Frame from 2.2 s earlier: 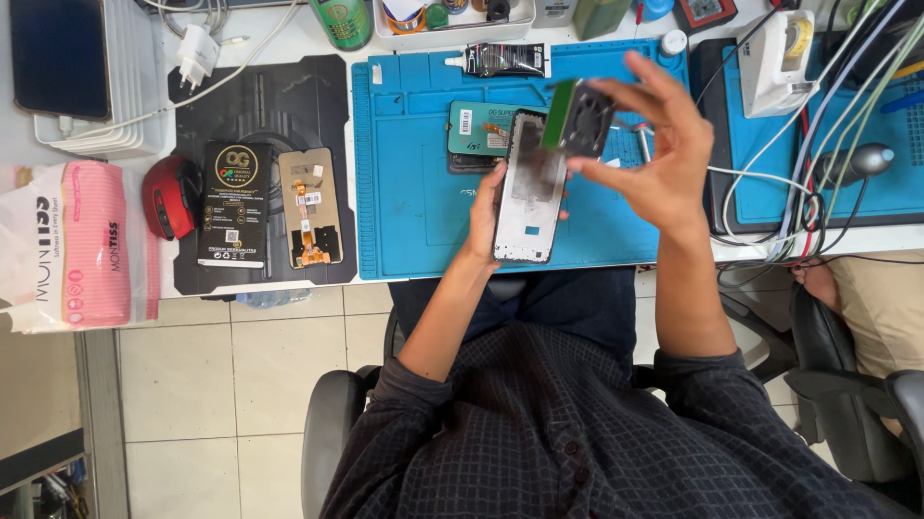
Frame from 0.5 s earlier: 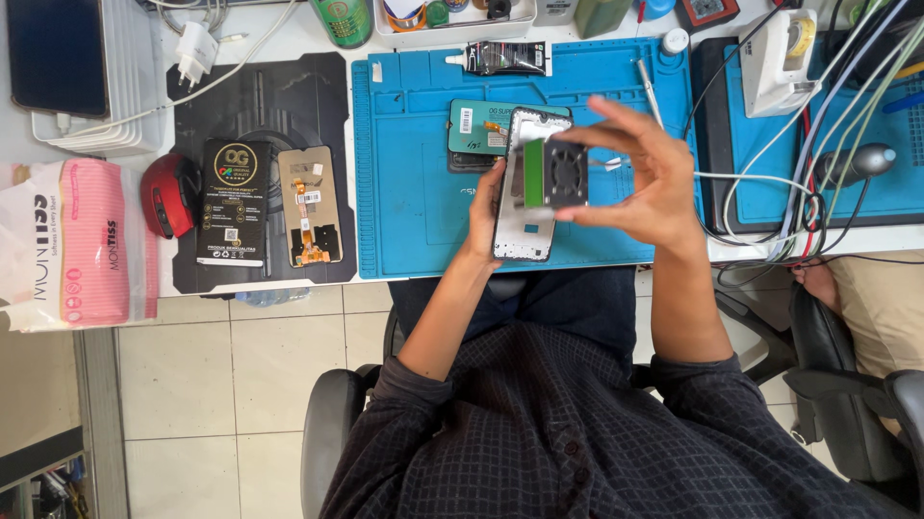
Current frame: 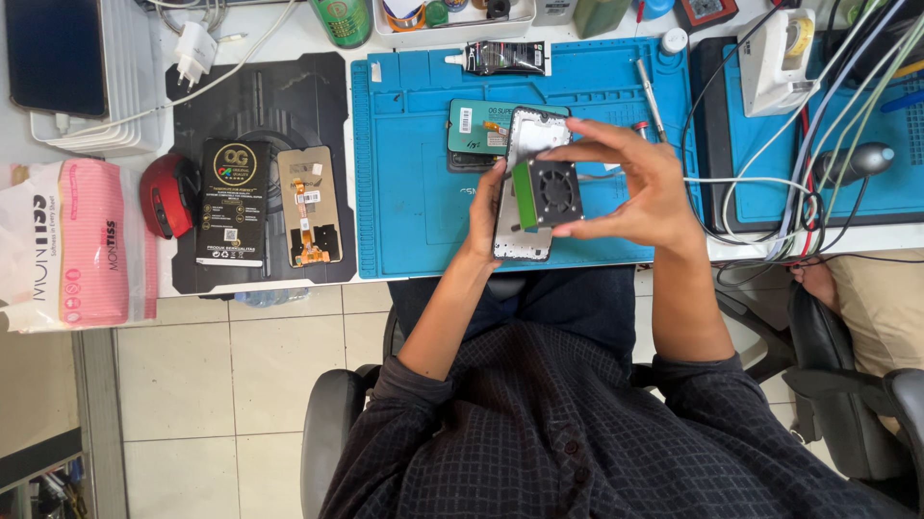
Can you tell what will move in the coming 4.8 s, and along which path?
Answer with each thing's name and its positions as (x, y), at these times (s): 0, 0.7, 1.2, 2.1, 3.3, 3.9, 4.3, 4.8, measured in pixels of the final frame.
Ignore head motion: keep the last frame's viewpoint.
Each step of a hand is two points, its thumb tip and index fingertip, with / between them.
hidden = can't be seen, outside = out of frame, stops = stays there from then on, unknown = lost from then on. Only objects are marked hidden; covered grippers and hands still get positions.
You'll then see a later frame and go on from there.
silver phone mid-frame with black rim: (527, 185) (529, 187) (530, 187) (522, 163) (516, 171) (516, 171) (517, 171) (527, 167)
green and black curing lamp with fan: (547, 193) (577, 127) (586, 128) (591, 163) (617, 116) (604, 137) (605, 140) (693, 74)
left hand: (496, 164)/(540, 159) (499, 164)/(550, 164) (497, 162)/(552, 158) (504, 165)/(507, 134) (477, 151)/(534, 138) (480, 150)/(533, 144) (483, 150)/(536, 146) (513, 169)/(502, 135)
right hand: (557, 227)/(580, 112) (563, 185)/(621, 74) (575, 181)/(633, 74) (590, 205)/(591, 123) (616, 147)/(615, 87) (602, 178)/(602, 104) (604, 181)/(604, 102) (678, 109)/(690, 46)

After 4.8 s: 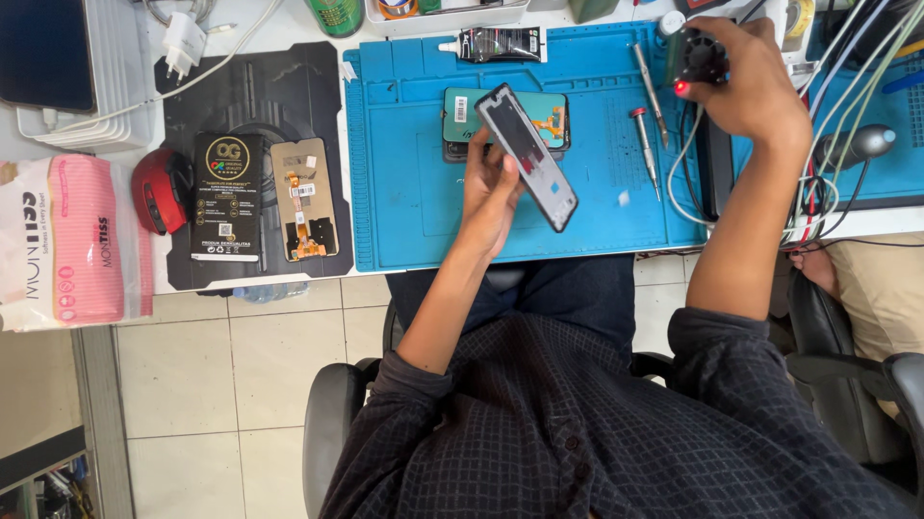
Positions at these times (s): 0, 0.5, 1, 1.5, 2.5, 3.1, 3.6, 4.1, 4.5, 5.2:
silver phone mid-frame with black rim: (527, 157) (530, 179) (521, 191) (516, 190) stops
small white square sticker: (624, 199) (624, 199) (624, 199) (624, 199) (624, 199) (632, 216) (634, 159) (636, 146) (631, 144) (622, 141)
silver screwdriver with red cap: (647, 151) (647, 151) (647, 151) (647, 151) (647, 151) (647, 151) (647, 151) (653, 131) (653, 128) (641, 143)
left hand: (513, 159)/(501, 124) (540, 205)/(475, 125) (528, 225)/(475, 141) (521, 224)/(466, 139) (522, 225)/(463, 140) stops
right hand: (682, 94)/(694, 28) (695, 100)/(692, 26) (618, 152)/(612, 123) (609, 180)/(605, 176) (603, 144)/(598, 137) (639, 207)/(634, 204) (636, 158)/(632, 142) (644, 139)/(637, 138) (648, 146)/(639, 143) (626, 124)/(622, 123)

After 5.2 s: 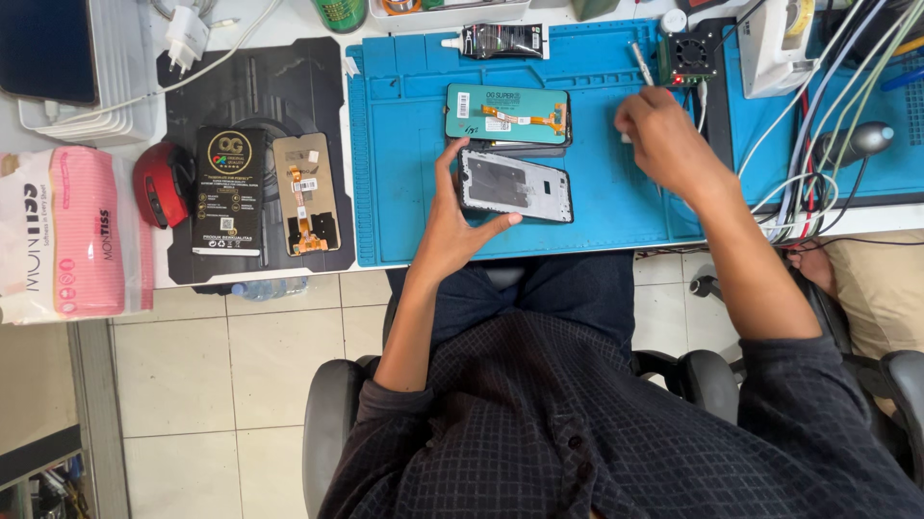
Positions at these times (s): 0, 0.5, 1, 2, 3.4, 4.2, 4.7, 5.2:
silver phone mid-frame with black rim: (515, 186) (519, 189) (516, 191) (539, 206) (553, 203) stops
small white square sticker: (625, 137) (410, 82) (381, 92) (402, 85) stops
left hand: (521, 217)/(462, 135) (520, 225)/(468, 148) (519, 226)/(468, 148) (525, 246)/(481, 180) (472, 157)/(480, 44) (475, 156)/(475, 50) (471, 162)/(481, 51) (477, 159)/(484, 58)
right hand: (629, 121)/(625, 120) (402, 69)/(402, 69) (399, 78)/(398, 78) (510, 19)/(514, 10) (612, 91)/(614, 71) (563, 142)/(554, 73) (560, 153)/(549, 78) (561, 151)/(552, 71)

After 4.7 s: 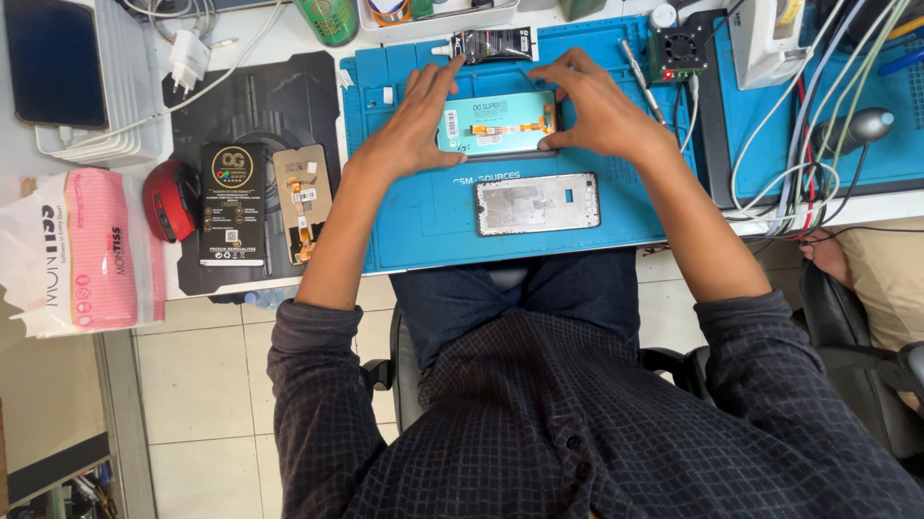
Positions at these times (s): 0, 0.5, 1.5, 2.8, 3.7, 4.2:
silver phone mid-frame with black rim: (537, 203) (537, 203) (537, 203) (505, 179) (497, 164) (493, 163)
replacement phone screen with teal back and black front: (497, 124) (497, 114) (561, 165) (597, 130) (579, 140) (578, 144)
left hand: (459, 167)/(461, 57) (464, 164)/(463, 64) (518, 160)/(529, 153) (478, 184)/(453, 113) (448, 176)/(444, 106) (445, 179)/(437, 107)
right hand: (546, 154)/(530, 79) (547, 152)/(532, 73) (591, 174)/(595, 133) (615, 198)/(614, 136) (589, 206)/(592, 145) (587, 208)/(598, 147)

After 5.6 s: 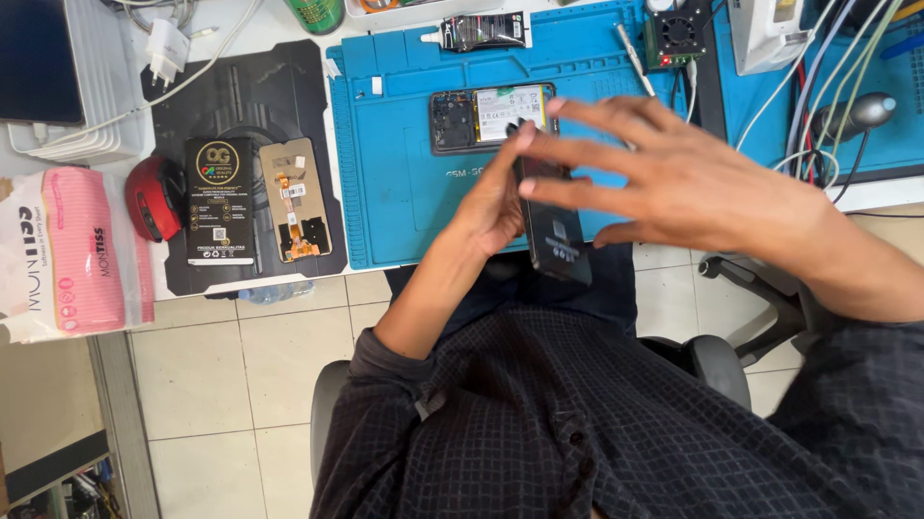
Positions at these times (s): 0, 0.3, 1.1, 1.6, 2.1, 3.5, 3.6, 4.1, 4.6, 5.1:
silver phone mid-frame with black rim: (543, 209) (530, 231) (535, 128) (514, 132) (507, 134) (534, 161) (538, 164) (550, 145) (547, 136) (539, 133)
replacement phone screen with teal back and black front: (550, 209) (538, 231) (542, 128) (532, 135) (535, 138) (540, 160) (544, 164) (555, 144) (552, 135) (544, 133)
left hand: (518, 126)/(558, 141) (529, 147)/(556, 155) (541, 210)/(470, 77) (545, 187)/(494, 84) (536, 195)/(499, 97) (513, 228)/(487, 115) (510, 234)/(486, 117) (490, 200)/(497, 82) (492, 183)/(502, 75) (486, 181)/(498, 69)
right hand: (601, 243)/(530, 192) (569, 250)/(516, 218) (555, 185)/(538, 87) (543, 194)/(529, 91) (544, 193)/(535, 105) (537, 223)/(516, 138) (540, 227)/(522, 141) (549, 211)/(543, 115) (546, 198)/(545, 107) (534, 195)/(535, 105)

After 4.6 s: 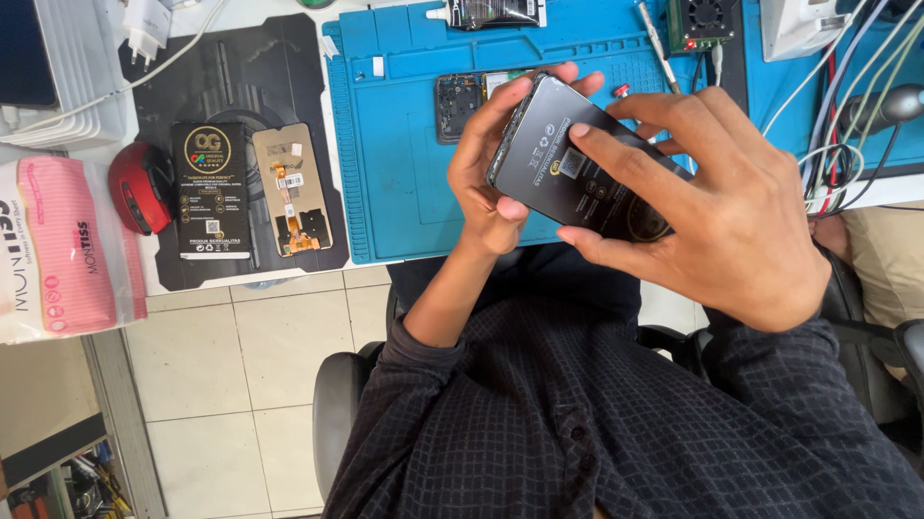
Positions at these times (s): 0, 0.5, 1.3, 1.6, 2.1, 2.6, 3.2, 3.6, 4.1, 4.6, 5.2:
right hand: (574, 227)/(582, 133) (561, 223)/(570, 129) (553, 225)/(545, 135) (552, 225)/(544, 135) (553, 223)/(541, 134) (557, 225)/(544, 136) stops

